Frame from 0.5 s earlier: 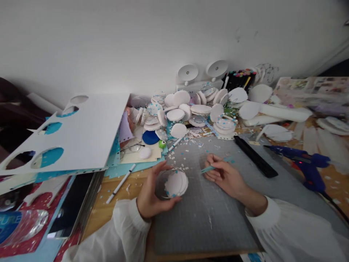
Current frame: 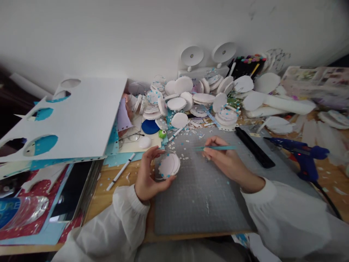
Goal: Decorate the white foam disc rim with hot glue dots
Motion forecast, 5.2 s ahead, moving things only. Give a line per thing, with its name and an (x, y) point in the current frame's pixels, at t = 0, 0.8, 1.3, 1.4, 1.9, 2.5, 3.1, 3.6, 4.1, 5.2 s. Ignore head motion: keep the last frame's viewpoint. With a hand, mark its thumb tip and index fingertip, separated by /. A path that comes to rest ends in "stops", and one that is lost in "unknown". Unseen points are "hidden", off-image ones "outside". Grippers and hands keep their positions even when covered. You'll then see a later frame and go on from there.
white foam disc with wire and blue decorations: (169, 165) (179, 178) (179, 173) (180, 173) (181, 172) (175, 167) (184, 179) (182, 177) stops
teal tweezers: (217, 148) (207, 149) (210, 146) (211, 145) (208, 134) (214, 138) (214, 154) (208, 153) (214, 157) (206, 170)
left hand: (173, 177)/(158, 148) (181, 196)/(172, 155) (181, 201)/(175, 156) (180, 201)/(176, 157) (179, 197)/(183, 171) (171, 179)/(179, 170) (178, 191)/(186, 190) (164, 169)/(162, 176) (163, 162)/(164, 175) (175, 173)/(176, 176)
right hand: (204, 149)/(206, 148) (196, 148)/(199, 149) (198, 146)/(201, 146) (199, 145)/(202, 145) (199, 133)/(202, 135) (202, 136)/(205, 139) (203, 155)/(209, 155) (199, 152)/(201, 154) (202, 157)/(207, 158) (195, 173)/(202, 171)

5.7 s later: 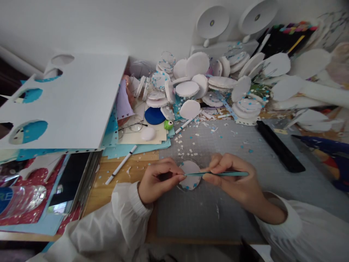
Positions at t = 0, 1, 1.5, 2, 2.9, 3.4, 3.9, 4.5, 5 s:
white foam disc with wire and blue decorations: (189, 175) (189, 175) (189, 175) (189, 175) (202, 166) (171, 181) (181, 178) (186, 171) (186, 171)
teal tweezers: (219, 174) (220, 169) (220, 171) (219, 172) (287, 158) hidden hidden (285, 229) (295, 241)
left hand: (185, 177)/(185, 179) (186, 180)/(188, 180) (187, 181)/(188, 181) (187, 181)/(188, 181) (184, 177)/(182, 182) (142, 190)/(140, 202) (178, 181)/(182, 164) (167, 180)/(161, 186) (170, 173)/(171, 168)
right hand: (206, 176)/(215, 176) (206, 172)/(215, 172) (207, 175)/(217, 174) (207, 174)/(217, 174) (306, 160)/(316, 170) unknown

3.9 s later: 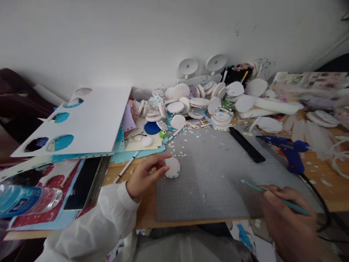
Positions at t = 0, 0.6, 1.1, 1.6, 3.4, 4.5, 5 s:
teal tweezers: hidden (237, 190) (241, 195) (239, 193) (181, 210) (174, 206) (172, 202)
left hand: (169, 168)/(172, 158) (162, 172)/(159, 178) (165, 166)/(166, 164) (172, 162)/(168, 158) (183, 192)/(186, 213) (177, 189)/(177, 210) (176, 186)/(175, 205)

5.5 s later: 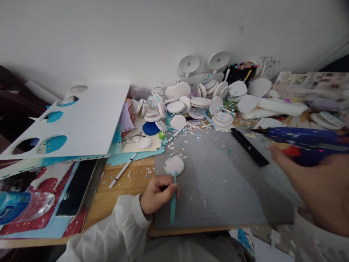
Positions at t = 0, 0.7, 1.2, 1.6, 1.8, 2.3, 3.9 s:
teal tweezers: (174, 199) (172, 189) (172, 189) (172, 189) (172, 190) (172, 190) (181, 221)
blue hot glue gun: (308, 142) (200, 147) (205, 151) (208, 154) (209, 154) (212, 157) (285, 152)
left hand: (179, 183)/(177, 200) (179, 177)/(174, 198) (179, 176)/(174, 198) (179, 177)/(173, 197) (179, 178)/(173, 198) (180, 177)/(171, 197) (184, 198)/(187, 217)
right hand: (260, 149)/(283, 156) (205, 159)/(212, 165) (206, 161)/(213, 166) (206, 161)/(213, 166) (206, 161)/(213, 166) (205, 160)/(214, 166) (284, 173)/(306, 182)

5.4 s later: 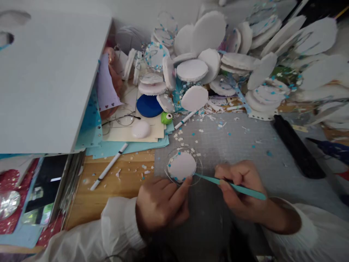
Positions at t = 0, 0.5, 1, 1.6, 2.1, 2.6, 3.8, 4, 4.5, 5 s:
white foam disc with wire and blue decorations: (182, 166) (182, 166) (182, 166) (182, 166) (182, 166) (181, 167) (181, 168) (180, 167) (184, 158) (182, 150)
teal tweezers: (231, 186) (229, 186) (229, 185) (230, 181) (232, 182) (226, 174) (225, 176) (226, 177) (230, 171) (239, 145)
left hand: (183, 195)/(192, 180) (183, 193)/(192, 178) (182, 192)/(191, 179) (182, 192)/(192, 178) (182, 192)/(191, 178) (181, 192)/(191, 181) (187, 200)/(200, 184) (184, 195)/(194, 183) (180, 189)/(188, 171) (179, 186)/(186, 173)
right hand: (223, 179)/(235, 186) (218, 181)/(234, 187) (219, 180)/(234, 184) (222, 174)/(234, 180) (224, 176)/(234, 182) (221, 171)/(226, 173) (219, 174)/(222, 177) (219, 174)/(223, 176) (222, 166)/(229, 169) (233, 144)/(234, 142)

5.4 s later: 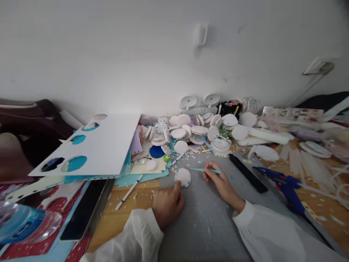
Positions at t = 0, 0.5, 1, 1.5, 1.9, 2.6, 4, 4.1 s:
teal tweezers: (206, 170) (230, 164) (221, 165) (220, 166) (219, 166) (217, 166) hidden hidden
light blue paper sheet with punched edges: (141, 178) (141, 178) (141, 178) (141, 178) (141, 178) (141, 178) (180, 177) (213, 210)
left hand: (178, 195)/(180, 182) (172, 204)/(176, 197) (110, 182)/(110, 186) (113, 172)/(113, 178) unknown
right hand: (204, 168)/(204, 171) (224, 161)/(225, 162) (216, 164)/(219, 164) (216, 164)/(218, 164) (215, 163)/(217, 165) (213, 166)/(213, 165) (227, 211)/(213, 214) outside/(269, 260)

